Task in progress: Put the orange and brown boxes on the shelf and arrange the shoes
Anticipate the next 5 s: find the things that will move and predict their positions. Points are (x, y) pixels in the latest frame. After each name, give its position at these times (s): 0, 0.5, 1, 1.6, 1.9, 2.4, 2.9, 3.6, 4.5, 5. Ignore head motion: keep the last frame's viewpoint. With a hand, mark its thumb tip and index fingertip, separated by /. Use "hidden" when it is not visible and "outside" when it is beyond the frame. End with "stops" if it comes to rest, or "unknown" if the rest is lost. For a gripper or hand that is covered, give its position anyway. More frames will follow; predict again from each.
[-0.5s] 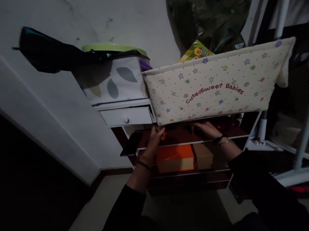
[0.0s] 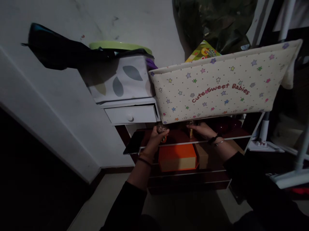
gold high-heeled shoe: (191, 130) (181, 130) stops
dark red high-heeled shoe: (223, 126) (223, 126) (223, 126) (223, 126) (223, 126) (215, 123) (211, 123) (199, 124) stops
dark red high-heeled shoe: (236, 124) (236, 124) (236, 124) (236, 124) (240, 123) (236, 123) (232, 122) (226, 123) (218, 124) (217, 124)
left hand: (169, 129)/(164, 125) (174, 128)/(168, 122) (174, 133)/(167, 126) (172, 133)/(157, 124) (198, 138)/(195, 130) (228, 132)/(217, 120) (220, 134)/(215, 121) (207, 125)/(199, 118) unknown
right hand: (186, 126)/(187, 124) (175, 127)/(177, 124) (177, 132)/(180, 123) (186, 133)/(190, 120) (232, 123)/(237, 117) (232, 122)/(235, 121) (228, 119)/(232, 115) unknown

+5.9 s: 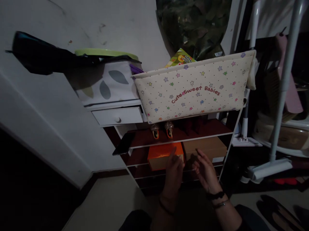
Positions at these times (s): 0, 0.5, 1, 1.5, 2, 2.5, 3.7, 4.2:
gold high-heeled shoe: (169, 130) (169, 130) (169, 130) (169, 130) (169, 130) (169, 130) (182, 126) (183, 124)
dark red high-heeled shoe: (200, 124) (200, 124) (200, 124) (200, 124) (200, 124) (210, 123) (219, 123) (219, 123)
left hand: (182, 156)/(176, 146) (171, 220)/(152, 165) (173, 230)/(153, 171) (178, 211)/(160, 165) (175, 177)/(177, 184) (130, 173)/(138, 172) (129, 175)/(138, 173) (137, 171)/(140, 168)
right hand: (197, 155)/(198, 149) (211, 198)/(213, 157) (215, 207)/(216, 162) (214, 197)/(212, 160) (199, 173)/(192, 169) (209, 127)/(212, 115) (182, 135)/(178, 125) (179, 147)/(171, 137)

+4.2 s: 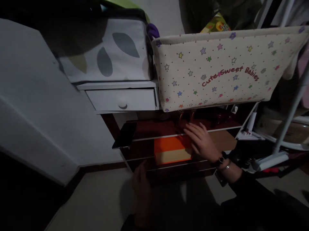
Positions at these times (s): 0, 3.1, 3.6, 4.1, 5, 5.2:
orange shoe box: (173, 150) hidden (159, 154) stops

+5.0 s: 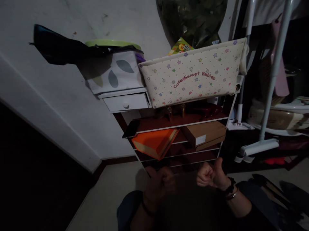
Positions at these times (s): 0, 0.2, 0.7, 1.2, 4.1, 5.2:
brown UGG shoe box: (205, 135) (205, 135) (205, 135) (205, 135) (221, 163) (202, 136)
left hand: (149, 167)/(162, 181) (151, 166)/(163, 181) (155, 166)/(166, 180) (174, 163)/(175, 173) (193, 155)/(191, 148) (195, 151)/(184, 138)
right hand: (220, 158)/(211, 178) (220, 158)/(212, 179) (219, 157)/(211, 177) (217, 147)/(211, 152) (247, 188)/(248, 179) (210, 156)/(213, 152)

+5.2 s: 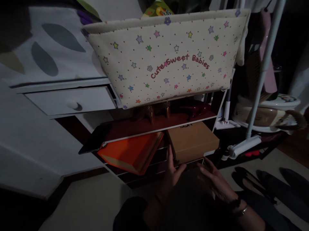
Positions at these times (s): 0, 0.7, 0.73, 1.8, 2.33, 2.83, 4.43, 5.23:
orange shoe box: (132, 152) (132, 152) (132, 152) (132, 152) (132, 152) (132, 156) (151, 147) (151, 146)
left hand: (185, 163)/(171, 145) (177, 147)/(170, 139) (177, 147)/(170, 138) (177, 145)/(169, 138) (150, 177)/(141, 168) (104, 157)/(104, 157) unknown
right hand: (203, 165)/(204, 158) (210, 137)/(206, 131) (209, 136)/(206, 131) (216, 141)/(218, 134) (183, 163)/(179, 158) (153, 167)/(151, 160) (165, 166)/(167, 152) (207, 130)/(202, 130)

